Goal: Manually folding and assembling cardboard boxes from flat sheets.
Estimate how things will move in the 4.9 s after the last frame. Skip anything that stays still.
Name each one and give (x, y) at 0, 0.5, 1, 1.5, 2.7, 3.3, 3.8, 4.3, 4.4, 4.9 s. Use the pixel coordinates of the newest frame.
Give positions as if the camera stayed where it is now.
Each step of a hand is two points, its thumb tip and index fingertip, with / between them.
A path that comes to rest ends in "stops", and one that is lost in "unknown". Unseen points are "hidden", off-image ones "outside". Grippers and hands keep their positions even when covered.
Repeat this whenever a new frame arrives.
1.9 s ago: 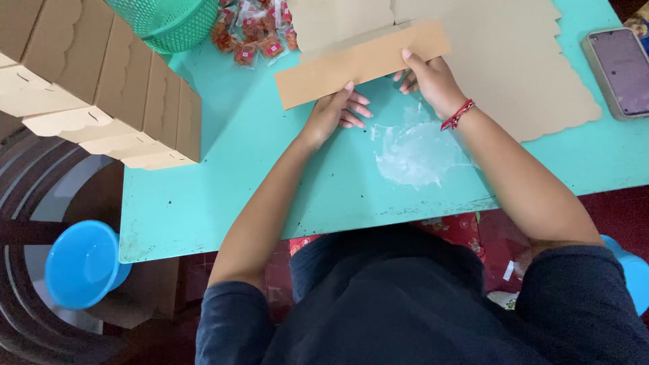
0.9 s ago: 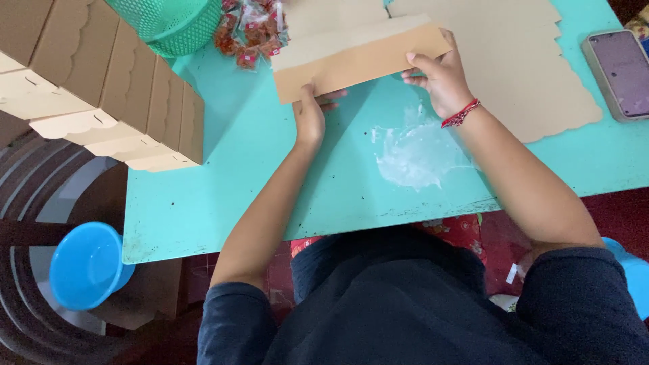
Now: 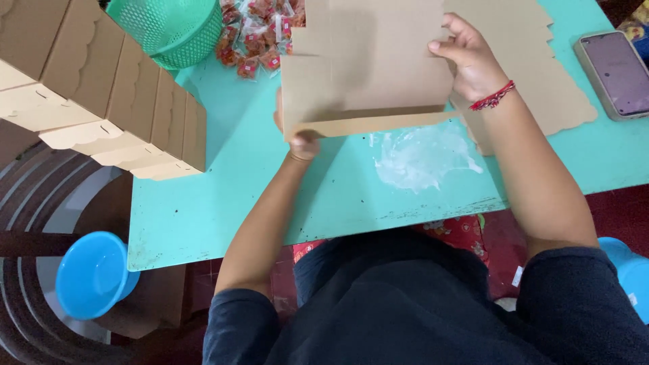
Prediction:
brown cardboard box blank: (370, 63) (370, 92) (373, 130) (382, 144) (373, 162) (366, 164) (363, 159) (359, 157) (359, 157) (358, 164)
left hand: (296, 141)/(299, 93) (261, 76)/(294, 66) (304, 71)/(309, 62) (341, 92)/(330, 86) (381, 122)/(373, 119) (358, 98)/(357, 122) (363, 101)/(353, 94) (351, 97)/(351, 96) (353, 92)/(345, 89) (352, 88)/(344, 84)
right hand: (428, 45)/(433, 31) (424, 79)/(416, 45) (408, 67)/(424, 60) (406, 59)/(401, 54) (383, 90)/(365, 99) (367, 110)/(353, 107) (374, 93)/(368, 68) (381, 83)/(379, 78) (380, 85)/(377, 80) (373, 91)/(368, 96)

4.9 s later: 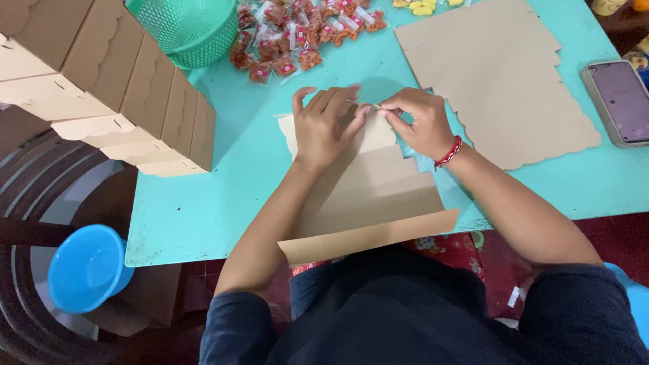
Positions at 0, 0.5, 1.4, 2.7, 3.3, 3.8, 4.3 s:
left hand: (364, 102)/(356, 98) (364, 110)/(363, 109) (362, 109)/(354, 102) (378, 133)/(370, 107) (355, 123)/(353, 93) (348, 115)/(349, 92) (365, 126)/(363, 108)
right hand: (384, 106)/(379, 110) (384, 106)/(379, 109) (388, 102)/(387, 104) (379, 121)/(381, 92) (367, 133)/(356, 102) (350, 158)/(343, 113) (373, 151)/(361, 124)

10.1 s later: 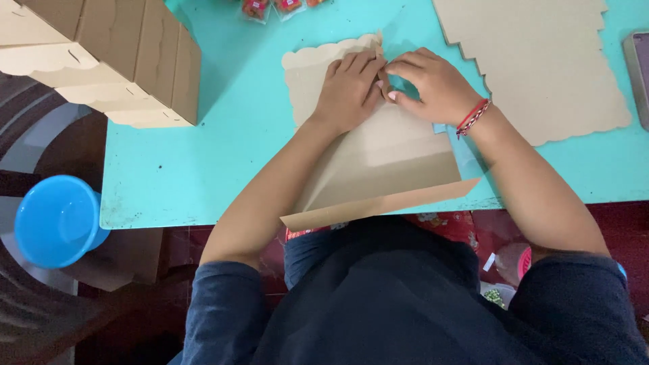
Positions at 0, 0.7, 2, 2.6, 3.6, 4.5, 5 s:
brown cardboard box blank: (371, 134) (372, 136) (375, 131) (365, 150) stops
left hand: (377, 85)/(385, 64) (381, 84)/(385, 57) (369, 40)/(375, 76) (374, 45)/(365, 69) (373, 75)/(365, 55) (378, 78)/(366, 66) (378, 78)/(366, 72)
right hand: (392, 94)/(387, 76) (387, 101)/(385, 67) (390, 91)/(386, 56) (382, 110)/(376, 81) (381, 119)/(380, 85) stops

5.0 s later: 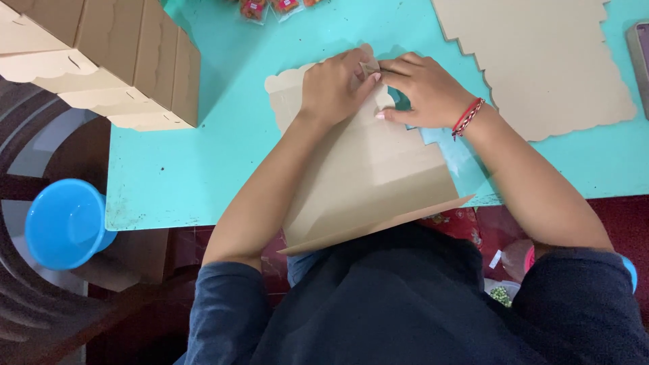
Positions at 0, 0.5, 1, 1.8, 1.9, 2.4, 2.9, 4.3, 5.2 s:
brown cardboard box blank: (365, 152) (363, 152) (363, 152) (363, 149) (364, 149) (363, 150) (362, 153) (378, 144) (381, 131)
left hand: (374, 76)/(362, 70) (374, 76)/(367, 71) (374, 77)/(367, 69) (374, 76)/(367, 69) (375, 76)/(368, 68) (374, 71)/(363, 64) (378, 53)/(370, 95) (380, 57)/(382, 58) (386, 74)/(391, 74)
right hand: (379, 115)/(378, 86) (379, 115)/(377, 84) (379, 115)/(378, 86) (380, 115)/(380, 85) (380, 115)/(381, 87) (389, 83)/(381, 73) (400, 81)/(382, 68) (402, 68)/(397, 41) (417, 51)/(420, 56)

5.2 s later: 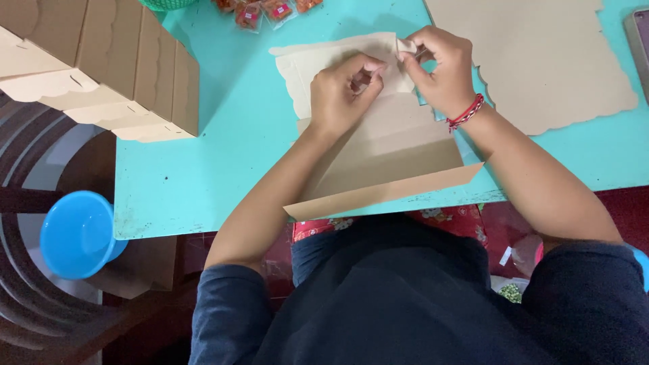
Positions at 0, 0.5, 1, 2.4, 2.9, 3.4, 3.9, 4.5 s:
left hand: (375, 76)/(379, 75) (378, 59)/(372, 87) (386, 75)/(381, 81) (375, 71)/(379, 73) (376, 72)/(377, 69) (381, 75)/(380, 75) (383, 85)/(388, 83) (385, 92)/(391, 87)
right hand: (406, 52)/(408, 56) (403, 52)/(398, 67) (410, 54)/(399, 64) (394, 67)/(394, 55) (388, 70)/(393, 55) (386, 79)/(393, 56) (391, 80)/(391, 52) (392, 82)/(393, 49)

